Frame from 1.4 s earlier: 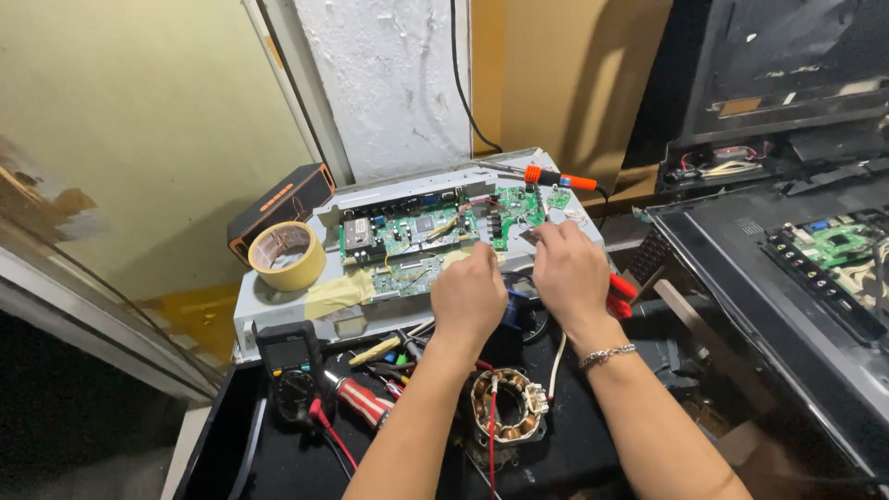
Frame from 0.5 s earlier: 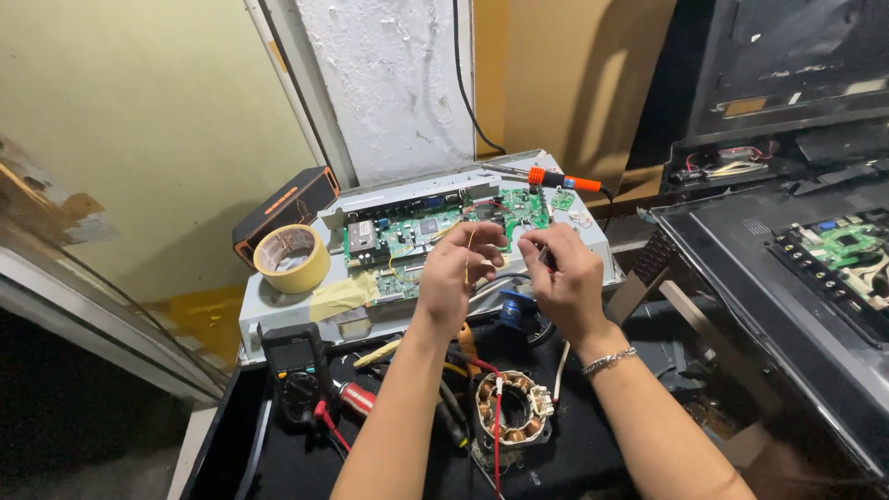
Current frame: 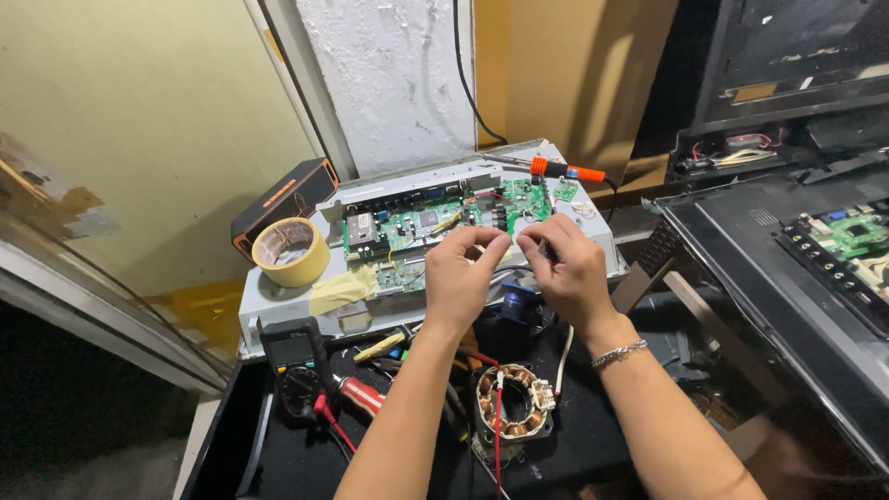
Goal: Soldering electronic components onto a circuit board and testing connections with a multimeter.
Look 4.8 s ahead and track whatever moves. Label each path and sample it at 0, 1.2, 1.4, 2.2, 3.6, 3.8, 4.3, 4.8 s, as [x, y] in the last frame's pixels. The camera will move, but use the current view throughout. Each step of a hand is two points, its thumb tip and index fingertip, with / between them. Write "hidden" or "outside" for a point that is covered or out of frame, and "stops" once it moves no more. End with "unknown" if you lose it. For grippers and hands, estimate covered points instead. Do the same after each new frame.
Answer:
red utility knife: [547, 254] [572, 242] [545, 254] [623, 304] [618, 288] stops
left hand: [507, 239]/[505, 236] [509, 258]/[503, 260] [505, 253]/[500, 256] [508, 258]/[500, 263] stops
right hand: [517, 235]/[519, 241] [547, 226]/[547, 233] [539, 261]/[539, 259] [538, 249]/[533, 237] [529, 246]/[534, 247] stops

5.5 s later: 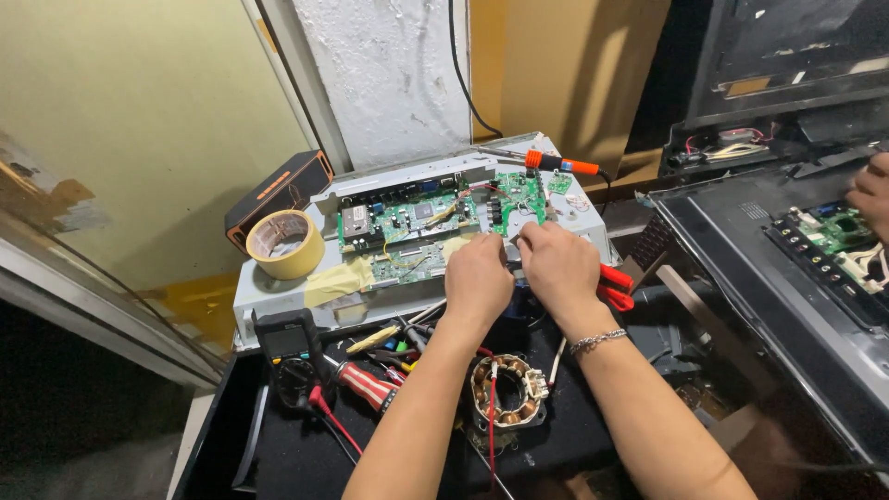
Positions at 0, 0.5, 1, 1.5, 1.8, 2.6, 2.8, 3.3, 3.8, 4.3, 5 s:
red utility knife: [606, 279] [605, 281] [610, 268] [604, 258] stops

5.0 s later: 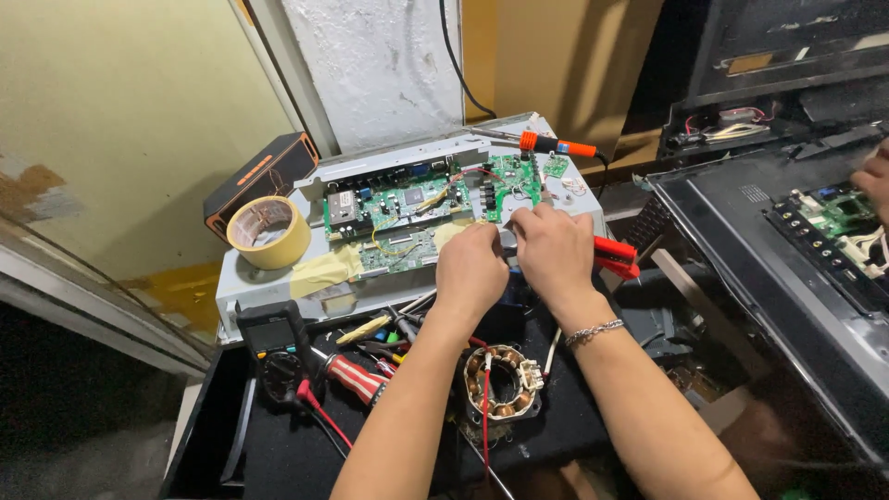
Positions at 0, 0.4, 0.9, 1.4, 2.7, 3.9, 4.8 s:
red utility knife: [601, 250] [604, 247] [600, 251] [611, 259] [531, 235] [540, 236] [564, 231]
thin wire: hidden hidden hidden [493, 229] [497, 218] stops
left hand: [494, 253]/[495, 256] [493, 250]/[493, 255] [493, 255]/[494, 257] [489, 220]/[490, 234] [492, 203]/[494, 199] [501, 205]/[503, 199] [494, 206]/[500, 213]
right hand: [516, 222]/[516, 226] [514, 224]/[515, 225] [515, 223]/[515, 227] [526, 198]/[534, 185] [502, 221]/[502, 222] [506, 218]/[505, 222] [533, 204]/[530, 210]

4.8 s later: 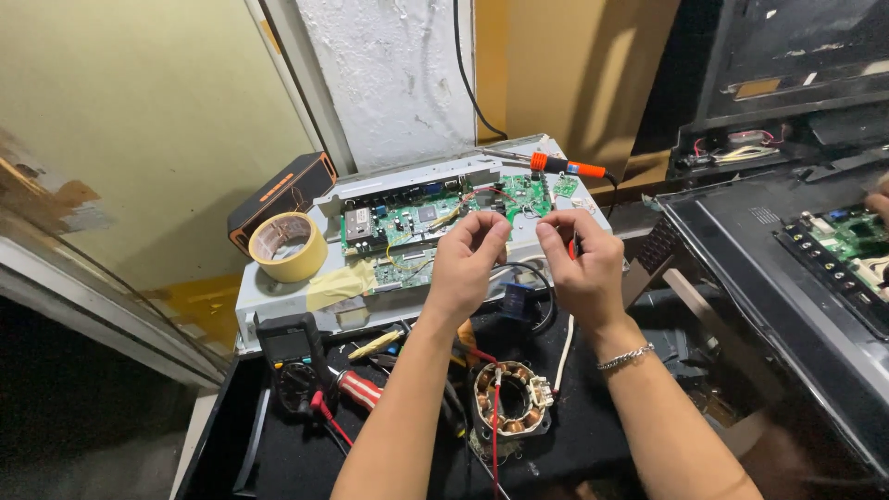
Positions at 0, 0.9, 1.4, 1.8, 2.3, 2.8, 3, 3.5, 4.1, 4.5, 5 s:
red utility knife: [574, 250] [576, 278] [557, 256] [550, 257] [574, 237] [627, 267] [629, 280] [615, 252] stops
left hand: [505, 225]/[511, 232] [499, 231]/[504, 236] [504, 239]/[506, 243] [511, 240]/[513, 244] [507, 239]/[504, 241] stops
right hand: [543, 223]/[540, 229] [541, 239]/[535, 228] [538, 250]/[554, 255] [528, 249]/[526, 251] [543, 223]/[568, 222] [542, 244]/[531, 235] [541, 249]/[528, 236] [544, 253]/[525, 246] [540, 255]/[527, 253] stops

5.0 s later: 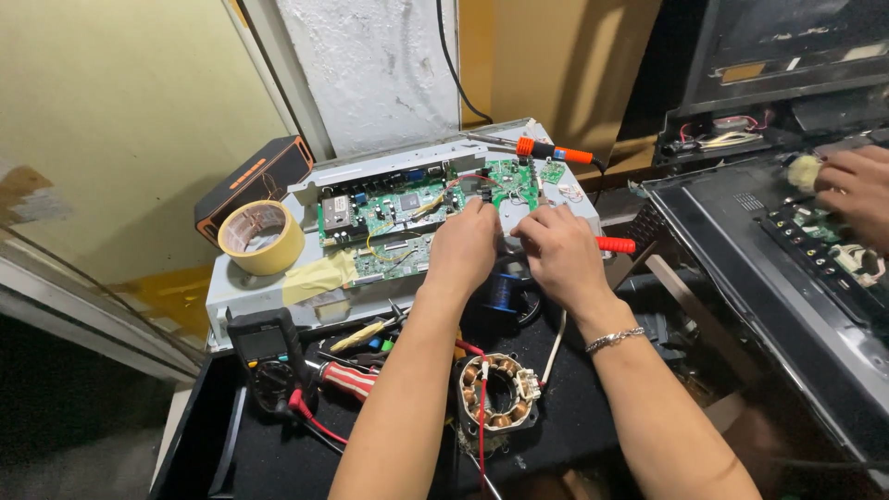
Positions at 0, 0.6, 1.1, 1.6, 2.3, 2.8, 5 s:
red utility knife: [603, 244] [600, 242] [609, 249] [547, 303] [545, 317] stops
thin wire: hidden hidden hidden [473, 174] hidden hidden [387, 256]
left hand: [488, 229]/[489, 233] [489, 229]/[488, 233] [494, 222]/[491, 226] [464, 171]/[469, 174] outside outside [372, 251]/[372, 255]
right hand: [527, 241]/[521, 241] [525, 244]/[522, 247] [529, 232]/[524, 233] [522, 238]/[518, 217] [406, 462]/[372, 453] [813, 196]/[816, 191] [452, 494]/[433, 463]

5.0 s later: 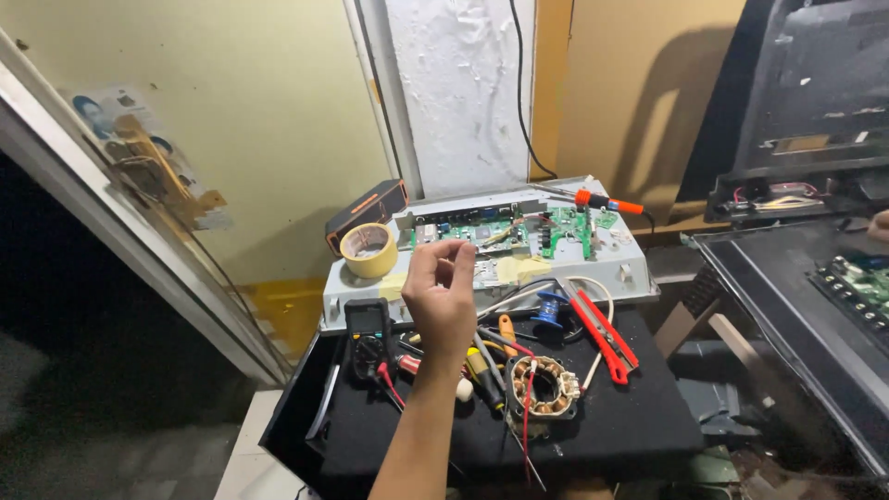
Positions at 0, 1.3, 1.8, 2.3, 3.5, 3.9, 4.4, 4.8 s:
thin wire: [478, 250] [517, 238] [516, 243] [523, 243] [506, 240] stops
blue solder spool: [550, 311] [528, 255] [532, 256] [559, 235] stops
orange soldering iron: [596, 200] [596, 200] [596, 200] [596, 200] [596, 200] [596, 200] [596, 199] [627, 184]
left hand: [469, 245]/[467, 250] [506, 234]/[510, 236] [508, 236]/[514, 241] [513, 237]/[519, 240] [499, 241]/[501, 241] stops
right hand: [517, 360]/[506, 351] [541, 262]/[544, 251] [531, 271]/[538, 249] [576, 247]/[566, 235] [561, 247]/[562, 227] [621, 199]/[618, 202] [639, 189]/[616, 199] [669, 183]/[656, 208]

